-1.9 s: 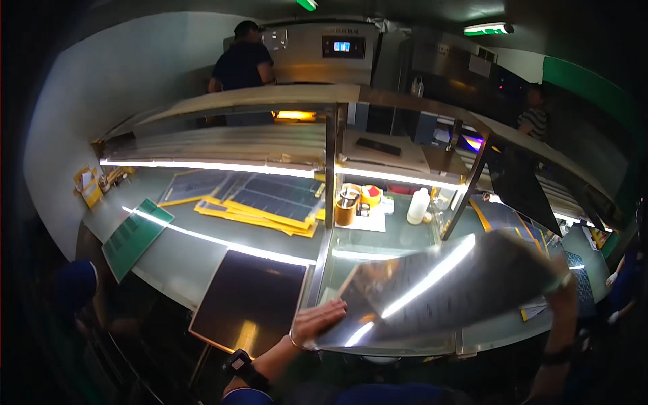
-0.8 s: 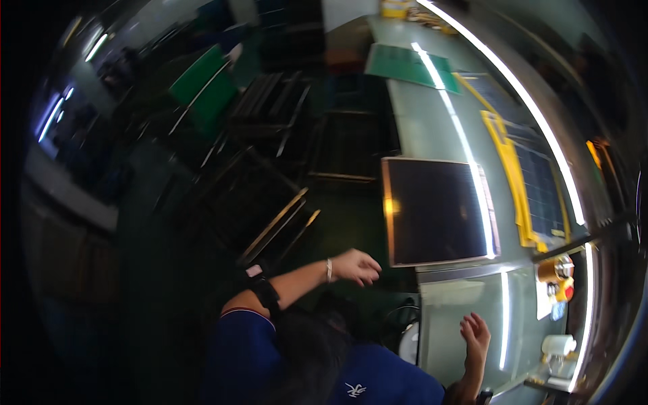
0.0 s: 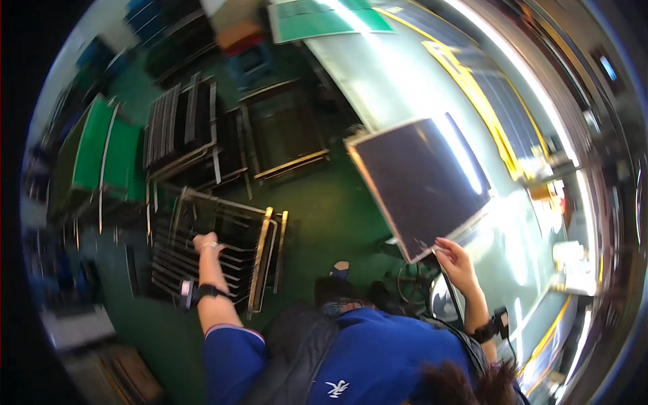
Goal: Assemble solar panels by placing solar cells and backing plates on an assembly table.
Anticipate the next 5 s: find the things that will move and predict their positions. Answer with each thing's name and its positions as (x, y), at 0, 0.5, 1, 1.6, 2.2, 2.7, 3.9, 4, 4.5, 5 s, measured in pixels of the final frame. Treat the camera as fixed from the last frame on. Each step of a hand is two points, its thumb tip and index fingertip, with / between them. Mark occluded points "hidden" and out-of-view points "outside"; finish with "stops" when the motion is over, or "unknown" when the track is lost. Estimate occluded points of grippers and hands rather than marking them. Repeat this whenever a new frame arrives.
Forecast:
black copper-edged panel: (421, 184) (421, 184) (421, 184) (437, 179) (443, 176) stops
black copper-edged panel: (218, 233) (263, 77) (491, 276) (480, 290) (459, 310) (474, 314) (488, 297) stops
transparent patterned film sheet: (421, 184) (421, 184) (421, 184) (447, 186) (465, 195) (465, 195) (465, 195) (465, 195) (458, 187) (545, 111)
left hand: (215, 234)/(211, 234) (213, 153)/(220, 147) (488, 331)/(486, 333) (396, 248)/(421, 228) (448, 273)/(468, 270) (445, 261)/(467, 268) (391, 215)/(400, 216) (395, 224)/(406, 224) (426, 249)/(432, 249) (441, 219)/(449, 202)
right hand: (438, 254)/(438, 239) (435, 278)/(436, 265) (495, 342)/(494, 336) (483, 351)/(481, 349) (462, 373)/(462, 368) (470, 369)/(473, 369) (447, 270)/(457, 265) (443, 256)/(458, 246) (444, 233)/(440, 225) (575, 179)/(577, 163)

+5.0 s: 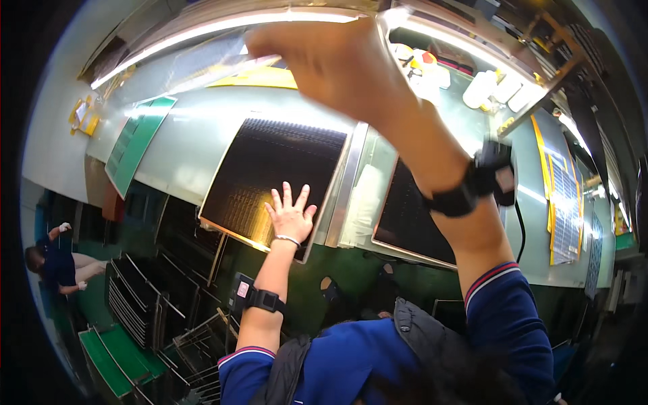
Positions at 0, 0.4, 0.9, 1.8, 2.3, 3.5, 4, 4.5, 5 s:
transparent patterned film sheet: (208, 69) (366, 229) (359, 219) (439, 211) (433, 214) (425, 215) (431, 214) stops
left hand: (314, 207)/(306, 187) (321, 256)/(350, 270) (317, 291)/(321, 273) (376, 233)/(390, 210) unknown
right hand: (287, 69)/(260, 59) (401, 288)/(393, 278) (413, 302)/(419, 291) (497, 232)/(498, 227) (498, 234)/(499, 228) (495, 186)/(498, 177) (487, 188)/(497, 176) (483, 197)/(499, 183) (478, 279)/(495, 244)

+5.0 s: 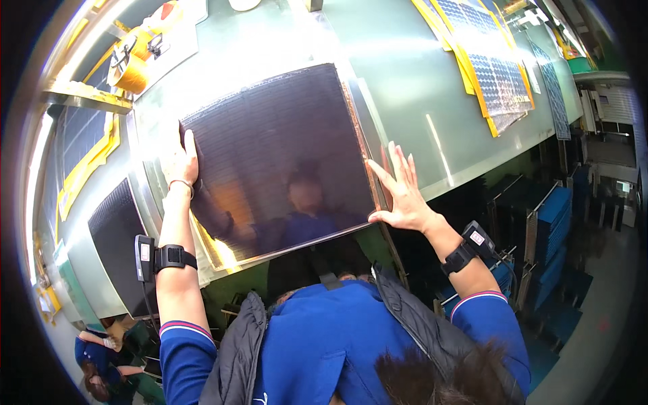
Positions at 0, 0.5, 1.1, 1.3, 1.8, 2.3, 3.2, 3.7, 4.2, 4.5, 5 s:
black copper-edged panel: (119, 248) (119, 248) (119, 248) (132, 262) (99, 320) (149, 273) (154, 288) (207, 390) outside outside outside
black copper-edged panel: (278, 162) (278, 162) (261, 174) (234, 101) (241, 147) (231, 164) stops
transparent patterned film sheet: (278, 162) (278, 162) (265, 168) hidden hidden hidden hidden hidden hidden hidden hidden
transparent patterned film sheet: hidden hidden hidden hidden (98, 336) (146, 281) (147, 322) (134, 223) (155, 198) stops
left hand: (189, 132)/(173, 118) (185, 137)/(161, 123) (208, 280)/(187, 267) (204, 298)/(174, 288) (144, 393)/(136, 392) (204, 313)/(198, 306) (172, 338)/(167, 333) outside outside outside outside
right hand: (372, 219)/(371, 164) (332, 108)/(341, 70) (388, 204)/(378, 201) (478, 34)/(465, 29) (268, 187)/(258, 153) (221, 313)/(197, 316) (189, 337)/(195, 336) (131, 154)/(136, 155) (159, 108)/(164, 109) stops

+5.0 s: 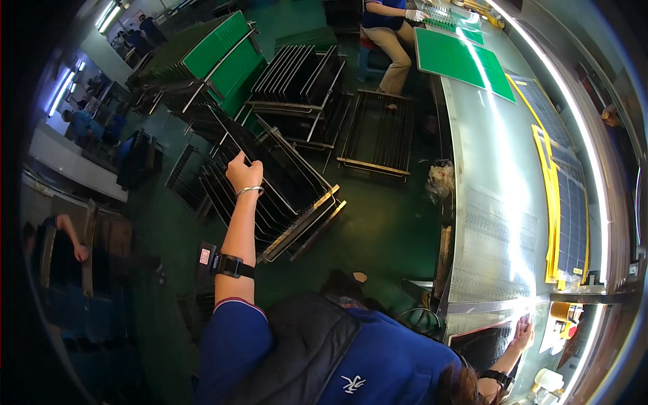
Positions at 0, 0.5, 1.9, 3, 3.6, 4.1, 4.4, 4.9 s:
transparent patterned film sheet: (491, 258) (492, 261) (496, 262) (506, 369) (483, 366) stops
left hand: (253, 162)/(248, 149) (247, 147)/(245, 147) (244, 143)/(242, 145) (469, 348)/(476, 347) (463, 330)/(477, 331) (445, 333)/(473, 333) (446, 334)/(474, 332) (438, 328)/(468, 329)
right hand: (533, 323)/(530, 321) (532, 328)/(528, 327) (530, 334)/(526, 333) outside outside outside outside (497, 395)/(506, 394)

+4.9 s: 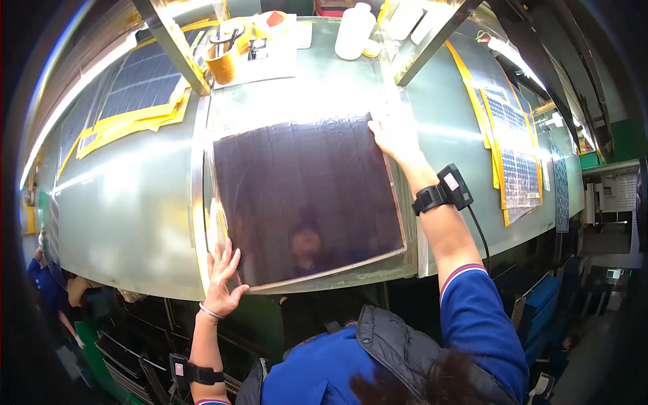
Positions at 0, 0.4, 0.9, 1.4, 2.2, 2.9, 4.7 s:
left hand: (247, 290)/(240, 250) (247, 288)/(240, 249) (255, 283)/(241, 250) (235, 153)/(227, 135) (230, 160)/(217, 142) (270, 287)/(247, 257) (176, 389)/(166, 384)
right hand: (377, 124)/(377, 108) (370, 116)/(368, 103) (361, 126)/(371, 108) (355, 154)/(374, 117) (350, 192)/(339, 165) (370, 215)/(365, 198) (168, 123)/(170, 113)

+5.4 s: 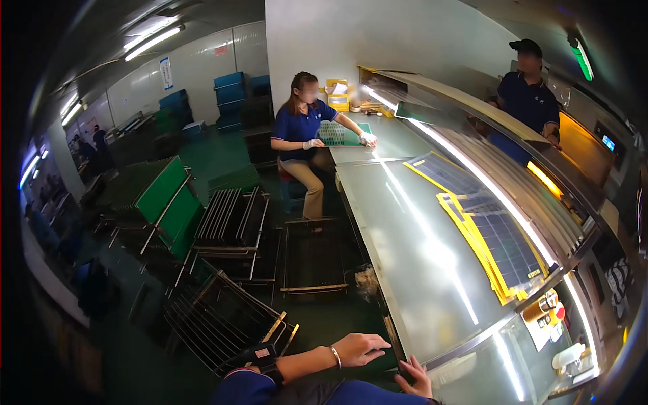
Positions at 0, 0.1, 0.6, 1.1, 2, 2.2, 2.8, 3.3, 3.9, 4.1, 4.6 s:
left hand: (382, 354)/(389, 346) (384, 362)/(391, 355) (354, 383)/(365, 372) (362, 383)/(373, 373) (369, 360)/(377, 347) (362, 317)/(364, 307) (336, 245)/(303, 211) (329, 225)/(278, 186) (293, 238)/(250, 203) (276, 238)/(225, 207) (353, 245)/(348, 236)
right hand: (405, 376)/(411, 364) (405, 366)/(411, 353) (425, 366)/(440, 356) (432, 367)/(436, 359) (425, 366)/(438, 358) (426, 366)/(439, 358) (430, 366)/(440, 358) (432, 365)/(441, 356) (434, 363)/(442, 355) (432, 367)/(440, 359) (431, 375)/(441, 367)

